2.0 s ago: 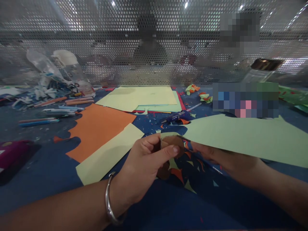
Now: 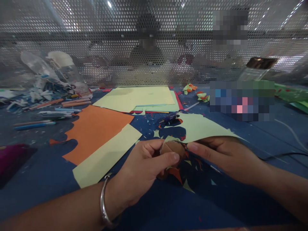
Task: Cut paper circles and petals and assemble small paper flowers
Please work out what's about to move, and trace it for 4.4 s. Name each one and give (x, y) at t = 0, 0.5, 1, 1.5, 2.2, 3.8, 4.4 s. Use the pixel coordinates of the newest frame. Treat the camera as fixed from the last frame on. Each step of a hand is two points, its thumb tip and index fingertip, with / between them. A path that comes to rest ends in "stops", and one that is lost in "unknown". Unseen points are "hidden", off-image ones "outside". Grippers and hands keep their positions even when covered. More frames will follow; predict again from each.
light green paper sheet: (202, 128) (201, 128) (202, 129) (201, 130) (206, 118) (132, 106) (117, 106)
brown cardboard circle: (173, 150) (172, 151) (173, 152) (173, 156) (173, 159) (167, 163) (167, 162)
left hand: (183, 154)/(169, 165) (183, 157)/(175, 165) (181, 161)/(168, 167) (178, 168)/(170, 172) (173, 170)/(164, 175) (148, 118)/(141, 115) (163, 156)/(159, 154)
right hand: (185, 147)/(177, 148) (187, 149)/(178, 150) (185, 150)/(179, 154) (184, 152)/(187, 162) (185, 145)/(195, 155) (185, 144)/(196, 144) (181, 147)/(193, 149)

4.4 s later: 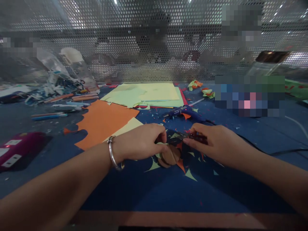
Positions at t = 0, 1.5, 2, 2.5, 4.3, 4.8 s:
orange paper sheet: (103, 121) hidden hidden hidden hidden (149, 93)
small scissors: (191, 136) hidden (199, 135) hidden hidden hidden
brown cardboard circle: (171, 153) (169, 141) (163, 135) stops
right hand: (185, 139)/(196, 141) (179, 144)/(179, 146) (186, 132)/(182, 134) (180, 137)/(174, 136) (177, 148)/(173, 148) (167, 168)/(167, 156)

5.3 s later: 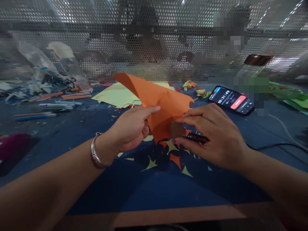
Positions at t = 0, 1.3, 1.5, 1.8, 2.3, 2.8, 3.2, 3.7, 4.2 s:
orange paper sheet: hidden (161, 103) (161, 103) (158, 102) (158, 102) (141, 93) (141, 93) (139, 94) (145, 99)
small scissors: (195, 137) (194, 135) (195, 135) (198, 135) (196, 143) (191, 134) (190, 124) (184, 115) (188, 115)
brown cardboard circle: (177, 130) (175, 130) (175, 130) (172, 126) (173, 127) (161, 109) (161, 108) (158, 103) (174, 108)
right hand: (178, 139)/(178, 123) (179, 138)/(177, 126) (179, 139)/(177, 127) (185, 131)/(183, 126) (183, 127)/(184, 134) (196, 138)/(197, 140) (194, 132)/(199, 133) (180, 121)/(179, 123) (189, 113)/(183, 124)

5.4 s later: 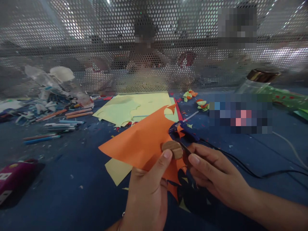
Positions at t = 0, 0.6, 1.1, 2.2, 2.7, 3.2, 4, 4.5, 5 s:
orange paper sheet: (143, 141) (150, 135) (151, 141) (155, 132) (161, 137) (162, 137) (169, 134) (172, 131) (174, 132)
small scissors: (187, 151) (192, 151) (188, 150) (191, 153) (188, 159) (188, 162) (188, 161) (188, 160) (190, 156)
brown cardboard circle: (173, 150) (178, 153) (176, 159) (170, 154) (176, 164) stops
left hand: (172, 148)/(164, 139) (178, 150)/(178, 146) (176, 156)/(176, 144) (175, 150)/(174, 151) (179, 156)/(183, 162) (181, 159)/(186, 167) (181, 161)/(182, 160) (181, 160)/(180, 161) (186, 162)/(182, 159)
right hand: (189, 154)/(192, 168) (187, 156)/(187, 158) (178, 158)/(180, 156) (189, 160)/(188, 165) (188, 162)/(189, 174) (189, 164)/(194, 177) (189, 165)/(197, 180) (189, 163)/(198, 176) (183, 167)/(187, 167)

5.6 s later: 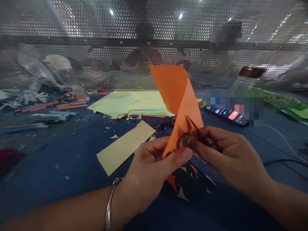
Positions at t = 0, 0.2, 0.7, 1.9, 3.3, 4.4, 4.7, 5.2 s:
orange paper sheet: (183, 106) (184, 106) (174, 110) (193, 115) (224, 118) (226, 115) (226, 115) (226, 118)
small scissors: (200, 133) (190, 137) (184, 137) (188, 141) (185, 147) stops
brown cardboard circle: (187, 141) (177, 142) (165, 134) (178, 144) (171, 143) stops
left hand: (191, 149)/(191, 146) (182, 141)/(183, 146) (170, 133)/(166, 143) (182, 142)/(180, 154) (178, 143)/(176, 150) (177, 147)/(176, 151) (179, 147)/(180, 147) (179, 148)/(180, 149)
right hand: (190, 142)/(189, 148) (182, 146)/(186, 152) (185, 137)/(185, 155) (186, 140)/(194, 160) (186, 143)/(193, 161) (187, 146)/(203, 163) (186, 146)/(197, 163) (186, 146)/(197, 166)

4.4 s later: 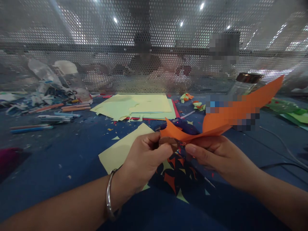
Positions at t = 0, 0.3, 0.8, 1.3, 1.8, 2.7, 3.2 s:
orange paper sheet: (221, 117) (222, 118) (222, 120) (214, 123) (204, 122) (194, 122) (193, 123)
brown cardboard circle: (168, 143) (169, 143) (169, 144) (168, 145) (168, 146) (168, 149) (170, 150)
left hand: (176, 148)/(175, 152) (177, 148)/(179, 148) (178, 149)/(179, 150) (173, 152)/(169, 158) (171, 153)/(175, 159) (171, 156)/(167, 163) (173, 160)/(167, 164)
right hand: (185, 147)/(201, 163) (184, 146)/(195, 164) (184, 147)/(195, 167) (183, 148)/(206, 166) (182, 152)/(203, 167) (182, 155)/(193, 169) (181, 153)/(195, 170)

